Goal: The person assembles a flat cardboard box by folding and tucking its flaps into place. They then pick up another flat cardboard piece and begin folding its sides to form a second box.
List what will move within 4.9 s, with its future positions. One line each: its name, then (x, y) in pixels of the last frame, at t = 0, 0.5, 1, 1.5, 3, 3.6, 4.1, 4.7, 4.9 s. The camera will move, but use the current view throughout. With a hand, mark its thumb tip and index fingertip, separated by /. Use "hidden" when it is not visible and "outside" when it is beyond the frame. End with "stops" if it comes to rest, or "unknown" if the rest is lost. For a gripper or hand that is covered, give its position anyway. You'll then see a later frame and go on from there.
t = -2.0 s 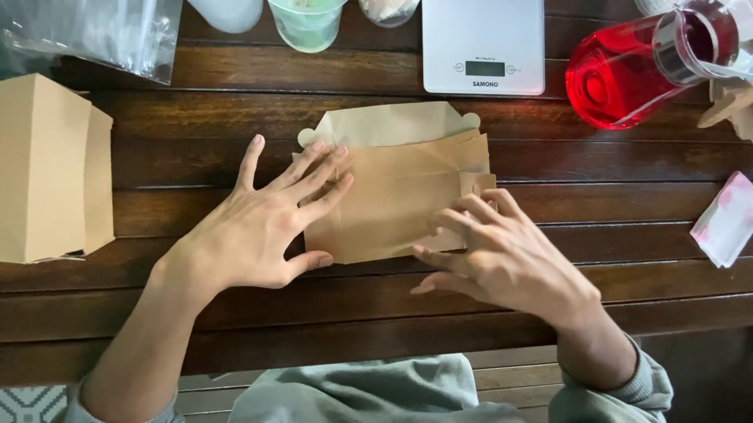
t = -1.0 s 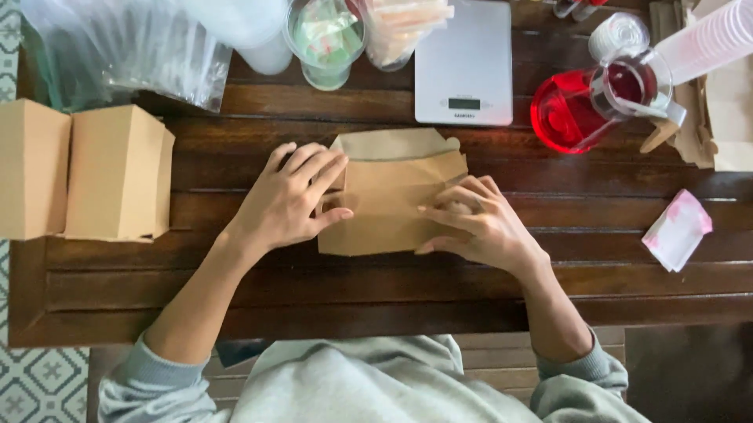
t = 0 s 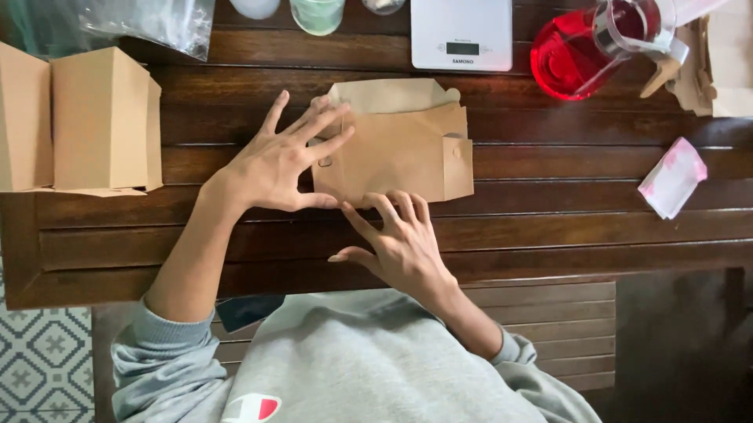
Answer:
flat brown cardboard box blank: (393, 146) (392, 146) (392, 145) (392, 145) (389, 176) (385, 199) (381, 198) (379, 194) (374, 190)
left hand: (340, 210)/(352, 138) (340, 213)/(353, 137) (341, 214)/(352, 137) (339, 215)/(353, 137) (329, 206)/(363, 196) (344, 308)/(352, 252) (361, 144)/(355, 87) (357, 134)/(341, 94) (352, 104)/(344, 95)
right hand: (335, 261)/(341, 206) (374, 244)/(378, 210) (423, 231)/(422, 205) (444, 223)/(443, 202) (445, 257)/(473, 186) (430, 250)/(423, 217) (426, 150)/(434, 100) (422, 123)/(434, 80) (422, 113)/(435, 86)

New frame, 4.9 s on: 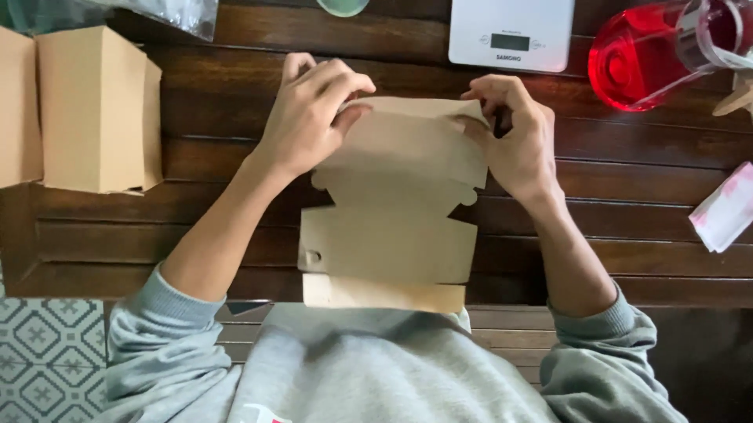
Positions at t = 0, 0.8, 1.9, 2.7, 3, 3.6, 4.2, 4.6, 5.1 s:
left hand: (374, 105)/(366, 95) (320, 99)/(352, 111) (382, 148)/(395, 106) (364, 139)/(392, 104) (360, 145)/(383, 103) (337, 132)/(355, 103) (321, 129)/(337, 102) (348, 117)/(340, 100) (357, 122)/(392, 104)
right hand: (454, 119)/(473, 91) (448, 122)/(449, 111) (391, 170)/(405, 115) (397, 171)/(417, 116) (405, 166)/(414, 112) (419, 153)/(426, 111) (429, 143)/(441, 110) (431, 138)/(448, 115) (442, 145)/(420, 108)

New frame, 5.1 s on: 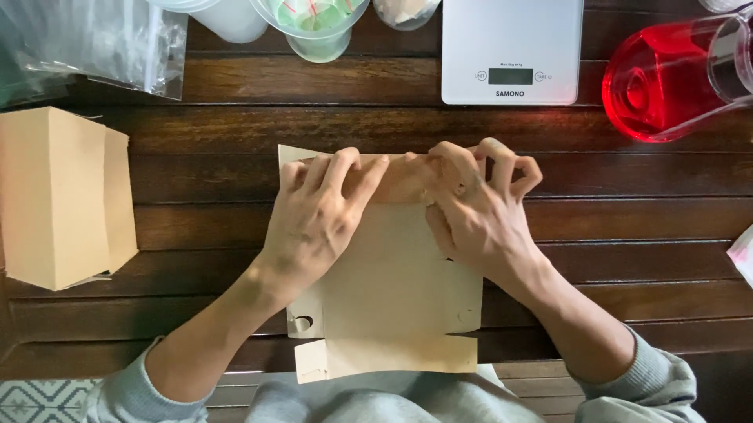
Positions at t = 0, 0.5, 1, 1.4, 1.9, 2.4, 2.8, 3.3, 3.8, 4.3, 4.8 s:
left hand: (345, 176)/(382, 158) (344, 181)/(385, 155) (333, 178)/(363, 151) (347, 182)/(343, 158) (351, 182)/(334, 159) (374, 178)/(399, 156) (391, 195)/(426, 166) (359, 188)/(399, 170) (326, 219)/(358, 166) (338, 207)/(333, 173) (341, 199)/(337, 165)
right hand: (441, 195)/(413, 160) (432, 191)/(401, 161) (435, 184)/(418, 153) (402, 200)/(425, 156) (407, 193)/(433, 154) (411, 192)/(431, 156) (417, 188)/(431, 158) (414, 193)/(433, 157) (418, 191)/(432, 156) (420, 190)/(437, 157) (422, 213)/(443, 149)

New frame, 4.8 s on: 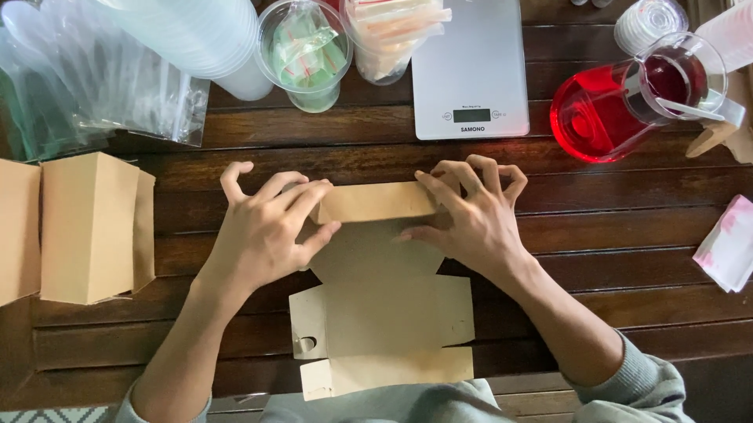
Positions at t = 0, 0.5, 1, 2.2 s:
flat brown cardboard box blank: (381, 286) (382, 293) (395, 268) (385, 266)
left hand: (333, 223)/(329, 194) (329, 204)/(331, 202) (340, 226)/(312, 151) (325, 268)/(340, 232)
right hand: (405, 234)/(418, 177) (429, 201)/(426, 186) (482, 195)/(452, 180) (452, 234)/(439, 234)

